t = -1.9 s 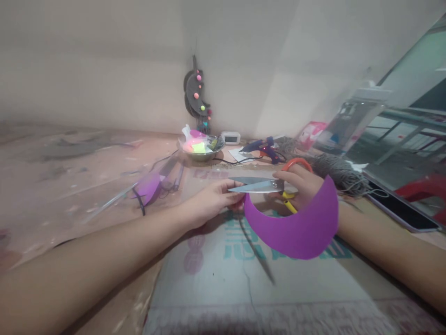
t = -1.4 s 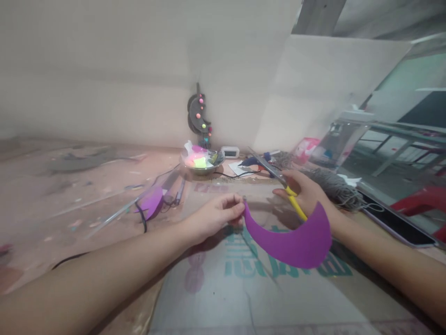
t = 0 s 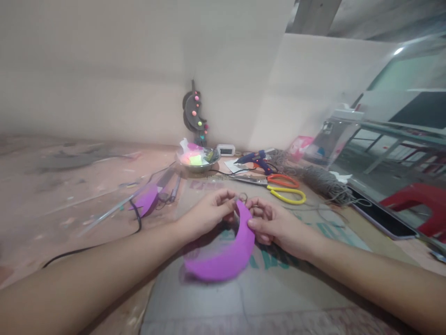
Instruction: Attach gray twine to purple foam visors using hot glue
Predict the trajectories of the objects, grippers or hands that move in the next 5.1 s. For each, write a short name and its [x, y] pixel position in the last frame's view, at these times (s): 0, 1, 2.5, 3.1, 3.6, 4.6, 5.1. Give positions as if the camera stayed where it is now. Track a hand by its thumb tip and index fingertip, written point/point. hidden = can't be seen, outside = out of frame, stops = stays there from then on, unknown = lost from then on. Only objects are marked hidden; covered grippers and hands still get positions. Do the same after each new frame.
purple foam crescent: [236, 258] [238, 270] [245, 265] [244, 270] [253, 286] [229, 253] [230, 250]
short piece of gray twine: [242, 197] [243, 213] [248, 209] [248, 209] [248, 212] [247, 206] [250, 201]
left hand: [248, 201]/[240, 203] [253, 226]/[242, 232] [246, 215]/[244, 211] [245, 213]/[248, 209] [251, 222]/[255, 210] [244, 211]/[240, 214] [244, 210]/[239, 213]
right hand: [247, 222]/[248, 213] [245, 216]/[243, 214] [250, 211]/[254, 218] [249, 210]/[254, 219] [246, 217]/[251, 223] [253, 207]/[252, 206] [278, 192]/[270, 179]

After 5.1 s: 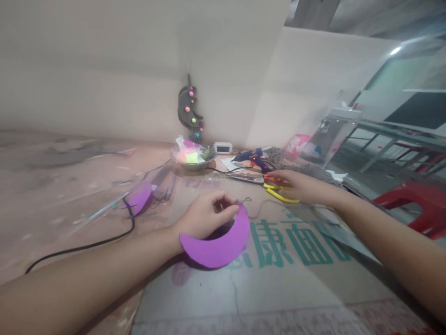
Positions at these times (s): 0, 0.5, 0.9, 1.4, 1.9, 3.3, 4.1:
scissors with orange and yellow handles: [264, 181] [267, 179] [277, 186] [268, 201] [267, 203] [262, 188] [263, 189]
short piece of gray twine: [245, 199] [244, 198] [242, 198] hidden hidden [242, 199] [242, 217]
left hand: [239, 208]/[234, 211] [239, 206]/[234, 209] [234, 204]/[233, 206] [232, 208]/[233, 203] [229, 211]/[232, 205] [238, 210]/[235, 212] [235, 206]/[234, 209]
right hand: [274, 190]/[267, 177] [269, 187]/[265, 173] [268, 199]/[264, 179] [261, 216]/[262, 196] [260, 218]/[260, 197] [267, 194]/[259, 184] [252, 238]/[254, 236]

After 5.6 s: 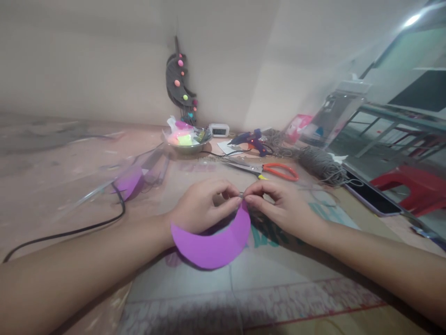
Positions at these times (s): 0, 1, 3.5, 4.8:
purple foam crescent: [222, 248] [219, 242] [218, 228] [222, 231]
scissors with orange and yellow handles: [261, 171] [261, 171] hidden [270, 187]
left hand: [239, 200]/[237, 202] [237, 196]/[234, 198] [228, 182]/[227, 184] [231, 184]/[231, 187]
right hand: [246, 197]/[245, 202] [247, 198]/[242, 187] unknown

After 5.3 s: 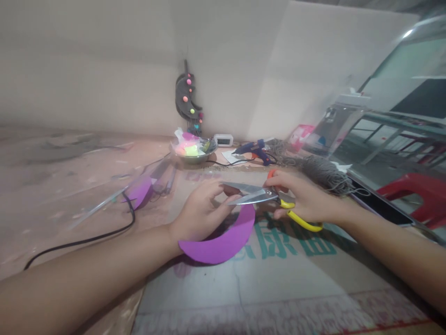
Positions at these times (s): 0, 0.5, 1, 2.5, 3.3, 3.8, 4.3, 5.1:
purple foam crescent: [229, 244] [230, 245] [231, 248] [227, 241] [228, 243] [225, 234] [225, 234] [227, 239]
scissors with orange and yellow handles: [277, 196] [275, 198] [274, 199] [283, 168] [275, 174] stops
short piece of gray twine: hidden hidden hidden [249, 186] [246, 188] [245, 189] [243, 190] [243, 192]
left hand: [237, 199]/[237, 198] [239, 198]/[239, 200] [241, 201]/[242, 202] [239, 193]/[235, 199] [241, 196]/[237, 202] [237, 188]/[232, 194] [237, 189]/[233, 195] [240, 193]/[236, 198]
right hand: [271, 219]/[262, 191] [268, 220]/[262, 193] [267, 225]/[263, 196] [275, 181]/[272, 165] [256, 206]/[249, 171] [256, 193]/[247, 194] [254, 196]/[247, 196] [257, 195]/[250, 181]

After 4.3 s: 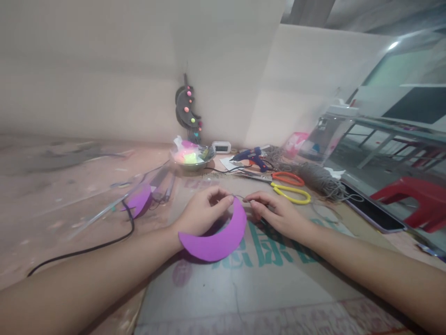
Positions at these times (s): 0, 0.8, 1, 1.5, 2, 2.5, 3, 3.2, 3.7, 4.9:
purple foam crescent: [223, 242] [225, 246] [229, 254] [230, 260] [233, 263] [234, 268] [235, 271] [238, 269] [263, 291] [263, 284]
short piece of gray twine: [240, 197] [240, 200] [242, 204] [242, 210] [244, 211] [244, 213] [244, 214] [243, 211] [245, 217] [247, 216]
left hand: [235, 197]/[231, 203] [237, 201]/[233, 206] [241, 208]/[237, 211] [241, 213]/[242, 208] [241, 214]/[243, 209] [240, 216]/[243, 213] [240, 216]/[243, 215] [240, 215]/[245, 211] [242, 217]/[242, 217] [246, 236]/[251, 230]
right hand: [251, 203]/[244, 203] [253, 202]/[247, 189] [244, 214]/[242, 210] [242, 216]/[252, 229] [243, 217]/[254, 230] [245, 216]/[250, 227] [244, 216]/[250, 227] [245, 214]/[249, 225] [244, 215]/[244, 214] [250, 205]/[247, 204]

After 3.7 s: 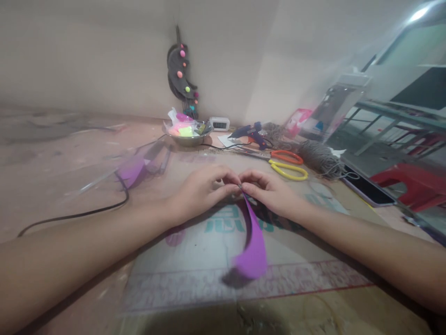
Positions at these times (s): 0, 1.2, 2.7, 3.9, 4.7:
purple foam crescent: [255, 251] [255, 246] [242, 230] [239, 228] [238, 234]
short piece of gray twine: [241, 187] [244, 187] [237, 186] [233, 181] [236, 184]
left hand: [237, 187]/[238, 188] [241, 205]/[247, 201] [231, 190]/[225, 186] [229, 187]/[230, 186] [234, 182]/[232, 183]
right hand: [240, 185]/[240, 185] [247, 176]/[243, 177] [244, 179]/[241, 179] [238, 185]/[233, 180] [236, 192]/[237, 192]

